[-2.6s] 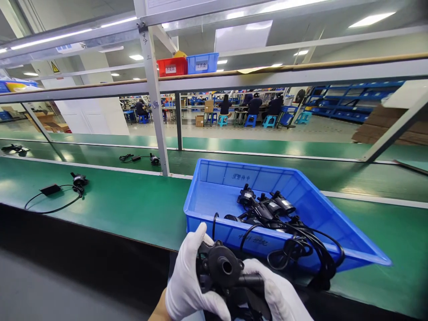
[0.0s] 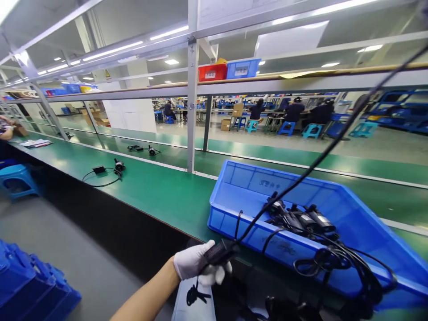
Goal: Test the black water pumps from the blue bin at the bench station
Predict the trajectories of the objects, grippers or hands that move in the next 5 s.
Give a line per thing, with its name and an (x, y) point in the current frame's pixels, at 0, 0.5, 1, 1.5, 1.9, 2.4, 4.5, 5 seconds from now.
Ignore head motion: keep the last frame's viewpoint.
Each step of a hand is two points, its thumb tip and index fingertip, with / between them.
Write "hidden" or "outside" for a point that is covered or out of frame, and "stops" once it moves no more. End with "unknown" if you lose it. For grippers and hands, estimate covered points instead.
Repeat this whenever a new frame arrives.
black water pump with cable and adapter: (219, 253) (287, 109) (236, 146) (201, 146) stops
black water pump with cable and adapter: (256, 219) (256, 219) (256, 219) (256, 219) (248, 207) (238, 192) (236, 236) (244, 252)
left hand: (217, 235)/(229, 270) (213, 141)/(212, 144) (219, 156)/(216, 157) (225, 154)/(225, 159) (244, 172)/(240, 179) (231, 180)/(250, 199) (230, 233)/(236, 215) (249, 284)/(220, 207)

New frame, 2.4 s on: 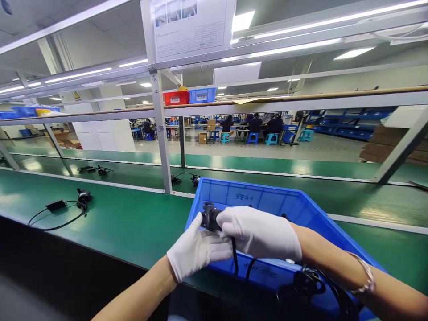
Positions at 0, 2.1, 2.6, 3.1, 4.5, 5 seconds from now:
black water pump with cable and adapter: (212, 218) (213, 277) (224, 298) (223, 295) (223, 293) (223, 291)
left hand: (202, 208)/(222, 227) (200, 286)/(209, 251) outside/(193, 242) outside/(196, 242) outside/(196, 244) outside/(197, 244)

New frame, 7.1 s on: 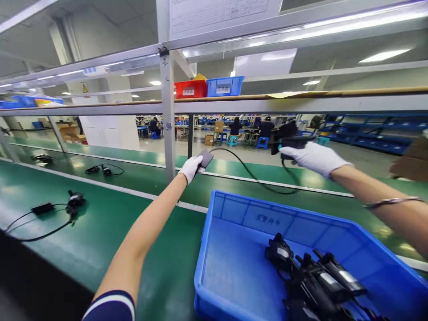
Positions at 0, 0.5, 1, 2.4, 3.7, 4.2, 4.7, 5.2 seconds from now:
black water pump with cable and adapter: (288, 141) (224, 190) hidden hidden hidden hidden hidden hidden
black water pump with cable and adapter: (280, 253) (280, 253) (282, 252) hidden (372, 137) (258, 197) (268, 202) (256, 210)
left hand: (206, 152)/(211, 157) (200, 181)/(197, 179) (230, 183)/(228, 186) unknown
right hand: (281, 145)/(282, 154) (225, 193)/(228, 191) (273, 235)/(278, 232) unknown

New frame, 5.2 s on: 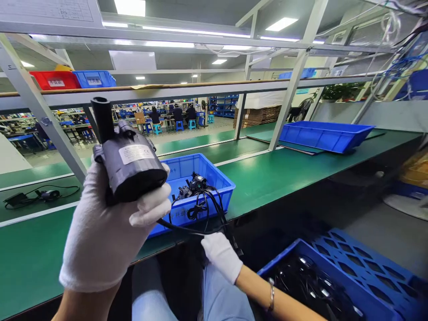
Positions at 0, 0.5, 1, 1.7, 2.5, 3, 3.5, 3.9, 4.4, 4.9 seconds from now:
black water pump with cable and adapter: (131, 163) (124, 166) (145, 166) (156, 155) (175, 142) (215, 142) (202, 143) (213, 137) (263, 137) (322, 165)
right hand: (207, 246)/(205, 243) (201, 240)/(203, 238) (230, 227)/(230, 232) (238, 240)/(230, 243) (192, 248)/(195, 252) unknown

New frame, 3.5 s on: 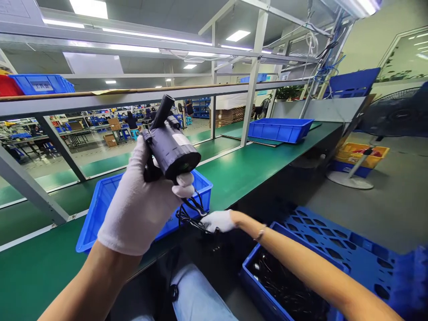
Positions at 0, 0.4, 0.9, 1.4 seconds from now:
black water pump with cable and adapter: (173, 148) (184, 141) (223, 140) (276, 159)
left hand: (146, 135)/(173, 133) (160, 124)/(188, 124) (202, 126)/(228, 130) (263, 140)/(319, 142)
right hand: (208, 224)/(207, 224) (204, 249)/(201, 242) unknown

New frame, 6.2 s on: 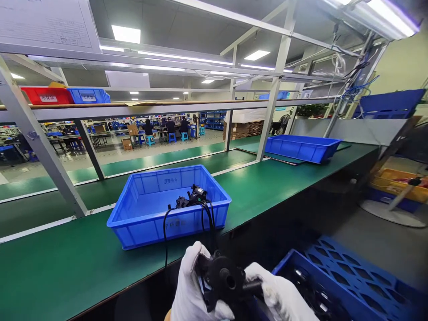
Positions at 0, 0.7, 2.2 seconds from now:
black water pump with cable and adapter: (224, 279) (214, 273) (150, 143)
left hand: outside/(193, 246) (182, 255)/(203, 243) (105, 173)/(107, 166)
right hand: (256, 282)/(243, 299) (227, 320)/(207, 271) unknown

